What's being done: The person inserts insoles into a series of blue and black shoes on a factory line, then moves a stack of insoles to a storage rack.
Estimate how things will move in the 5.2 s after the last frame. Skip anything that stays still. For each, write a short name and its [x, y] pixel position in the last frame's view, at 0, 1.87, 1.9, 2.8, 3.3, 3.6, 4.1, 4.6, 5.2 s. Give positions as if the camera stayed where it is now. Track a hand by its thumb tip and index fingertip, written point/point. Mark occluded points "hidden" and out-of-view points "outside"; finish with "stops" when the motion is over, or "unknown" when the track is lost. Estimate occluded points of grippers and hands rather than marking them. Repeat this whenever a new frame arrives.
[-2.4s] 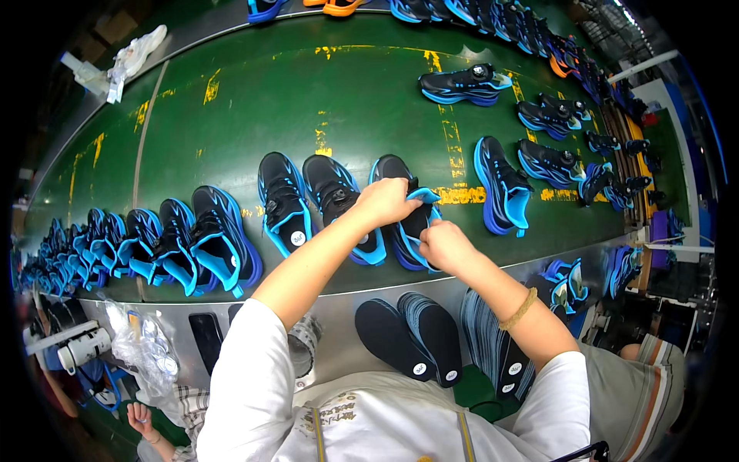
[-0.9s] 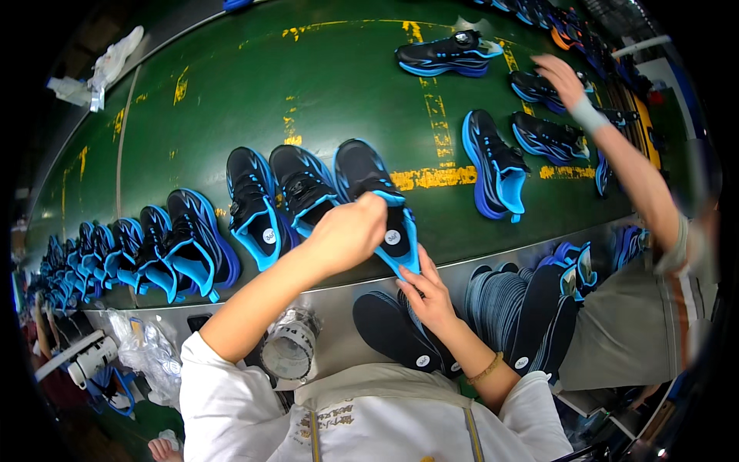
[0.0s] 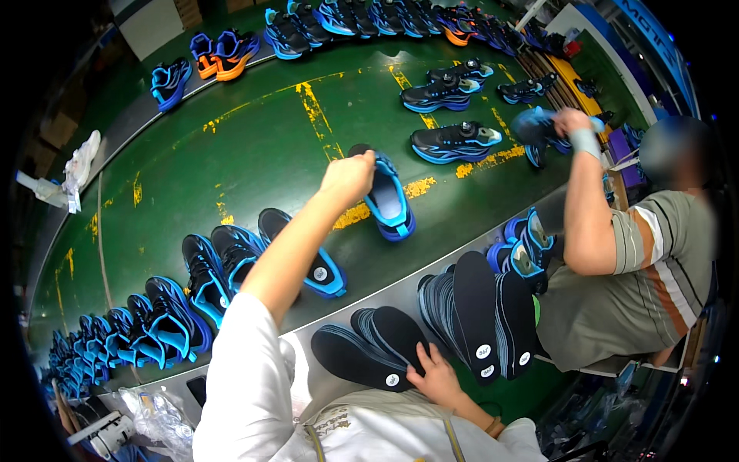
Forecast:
black and blue sneaker: [385, 194] [354, 244] [354, 243] [345, 242] [348, 236] [348, 236] [346, 237] [340, 243] [341, 241]
black and blue sneaker: [455, 142] [455, 142] [455, 142] [455, 142] [377, 171] [385, 173] [379, 193] stops
black insole with blue underside: [403, 338] [368, 254] [369, 254] [370, 262] [366, 251] [366, 251] [366, 251] [374, 260] [369, 262]
left hand: [373, 168]/[366, 163] [341, 212]/[330, 209] [343, 213]/[333, 208] [351, 261]/[347, 256] [307, 370]/[302, 373] [315, 376]/[308, 367] [329, 382]/[304, 362] [356, 274]/[356, 270] [357, 268]/[354, 269]
right hand: [410, 370]/[420, 344] [363, 253]/[364, 248] [362, 254]/[361, 247] [392, 292]/[394, 285] [382, 221]/[367, 199] [389, 219]/[386, 198] [388, 275]/[390, 258] [391, 286]/[394, 277] [392, 293]/[393, 272]

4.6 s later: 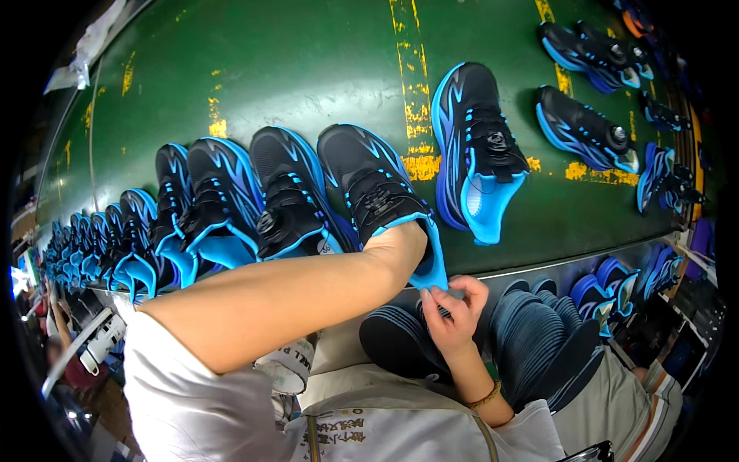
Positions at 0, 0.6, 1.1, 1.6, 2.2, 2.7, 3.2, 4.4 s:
cup with green lid: hidden hidden [594, 393] [582, 354] [551, 400] [528, 410] [454, 406] [415, 383]
left hand: [385, 254]/[388, 246] [389, 248]/[386, 243] [466, 456]/[476, 446] [559, 372]/[598, 344] [532, 405]/[564, 393] [509, 415]/[545, 402] [437, 411]/[474, 395] [420, 384]/[417, 373]
right hand: [425, 293]/[434, 291] [421, 310]/[435, 290] [504, 416]/[499, 410] [551, 346]/[553, 338] [550, 355]/[537, 347] [519, 379]/[510, 367] [446, 380]/[440, 373] [482, 381]/[481, 375]

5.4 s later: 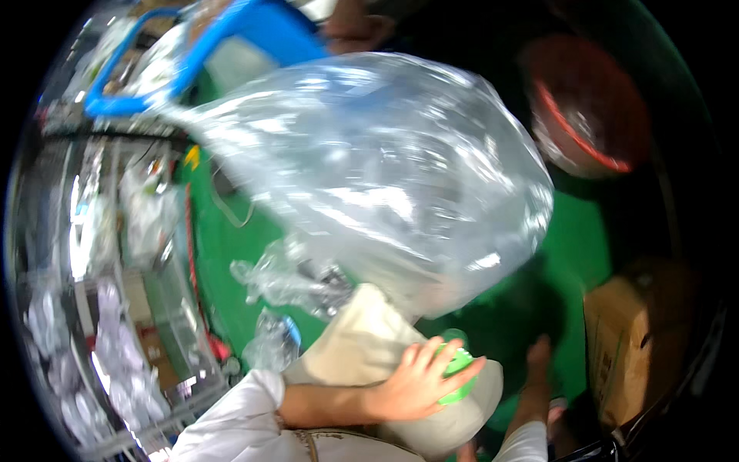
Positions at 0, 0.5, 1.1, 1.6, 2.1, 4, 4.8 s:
cup with green lid: [454, 370] [243, 417] [212, 440] [191, 458] [199, 384] hidden hidden
thin white straw: hidden [456, 393] [265, 387] [205, 423] [215, 368] hidden hidden
left hand: [442, 400]/[479, 363] [267, 443]/[228, 391] [216, 442]/[208, 436] [193, 457]/[188, 458] [204, 387]/[194, 378] unknown
right hand: [531, 342]/[537, 334] [475, 419]/[480, 421] [276, 404]/[275, 405] [208, 431]/[208, 425] [224, 382]/[226, 377] unknown

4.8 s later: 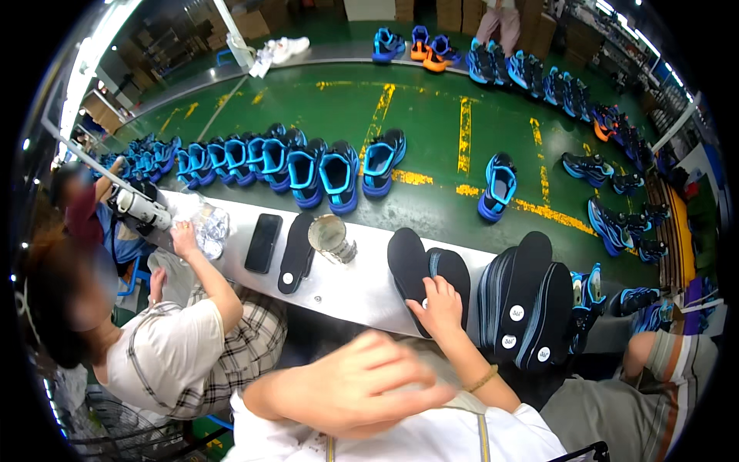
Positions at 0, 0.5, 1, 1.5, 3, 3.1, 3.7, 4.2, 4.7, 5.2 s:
black and blue sneaker: [382, 162] [382, 162] [414, 175] [423, 184] [428, 182] [432, 184] [424, 169] stops
black and blue sneaker: [498, 186] [498, 186] [498, 186] [498, 186] [498, 186] [498, 186] [499, 180] [476, 194] [476, 197] [478, 201]
black insole with blue underside: [449, 289] [438, 276] [426, 171] [433, 189] [438, 198] [443, 199] [432, 188] [423, 179] stops
black insole with blue underside: hidden hidden hidden hidden hidden [471, 271] [485, 295] [507, 205] [485, 188] [484, 197]
left hand: [397, 410]/[435, 411] [376, 152]/[378, 127] [409, 152]/[409, 151] [425, 168]/[420, 171] [431, 187]/[431, 178] [433, 189]/[433, 180] [487, 155]/[494, 136] [481, 162]/[473, 162] [482, 174]/[475, 183] [482, 175]/[472, 185]
right hand: [412, 302]/[425, 283] [432, 294]/[450, 272] [437, 188]/[440, 183] [431, 199]/[433, 194] [447, 230]/[450, 225] [446, 237]/[450, 229] [473, 330]/[493, 317] [512, 225]/[514, 231] [486, 207]/[487, 209] [483, 213]/[484, 213]

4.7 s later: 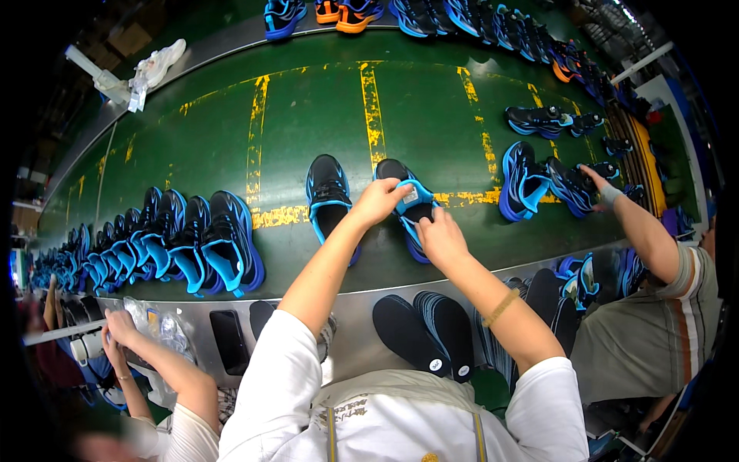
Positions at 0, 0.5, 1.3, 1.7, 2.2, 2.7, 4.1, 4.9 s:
black and blue sneaker: [408, 208] [410, 210] [409, 212] [410, 213] [378, 203] stops
black and blue sneaker: [522, 181] [522, 181] [522, 181] [522, 181] [522, 181] [516, 173] [439, 213] [438, 212]
black insole with blue underside: [418, 215] [418, 217] [416, 219] [424, 231] [382, 223] stops
black insole with blue underside: hidden hidden hidden hidden [479, 324] [473, 330] [474, 233] [451, 220]
left hand: [409, 186]/[402, 195] [410, 188]/[399, 199] [407, 186]/[399, 176] [413, 217]/[411, 200] [359, 142]/[355, 144] [521, 216]/[534, 191] [443, 181]/[431, 192] [451, 192]/[439, 195]
right hand: [423, 230]/[425, 228] [421, 230]/[422, 226] [421, 245]/[430, 242] [438, 266]/[442, 260] [422, 310]/[430, 285] [431, 365]/[439, 340] [487, 256]/[491, 255] [458, 240]/[459, 238]

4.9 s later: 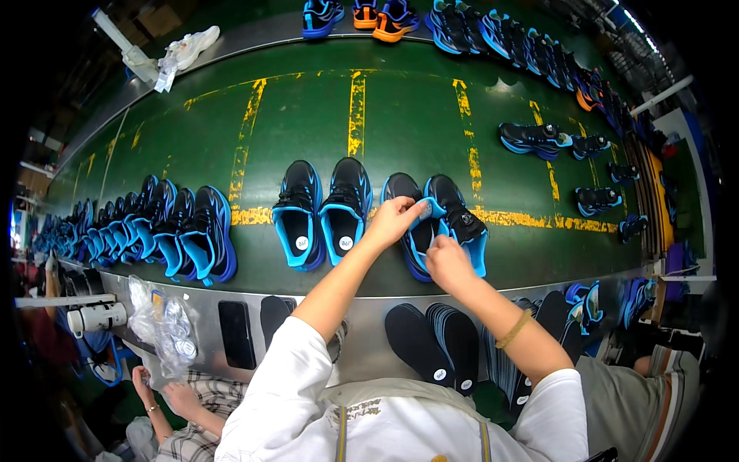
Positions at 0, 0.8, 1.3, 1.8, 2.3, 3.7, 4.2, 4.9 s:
black and blue sneaker: [457, 223] [457, 223] [457, 223] [457, 223] [457, 223] [474, 231] [470, 230] [466, 230]
black insole with blue underside: [425, 236] [435, 246] [423, 236] [426, 243] [427, 253] [426, 248] [426, 248] hidden
black insole with blue underside: hidden [474, 339] [474, 339] [474, 339] [474, 339] [523, 278] [482, 240] [472, 238]
left hand: [425, 206]/[416, 208] [430, 205]/[415, 211] [420, 201]/[412, 214] [421, 201]/[408, 189] [422, 233]/[419, 225] [488, 205]/[472, 205] [484, 209]/[466, 212] [482, 210]/[460, 221]
right hand: [429, 256]/[432, 255] [438, 264]/[444, 257] [423, 247]/[426, 245] [429, 259]/[429, 249] [436, 294]/[441, 289] [526, 275]/[528, 280] [478, 255]/[482, 248] [469, 250]/[469, 247]

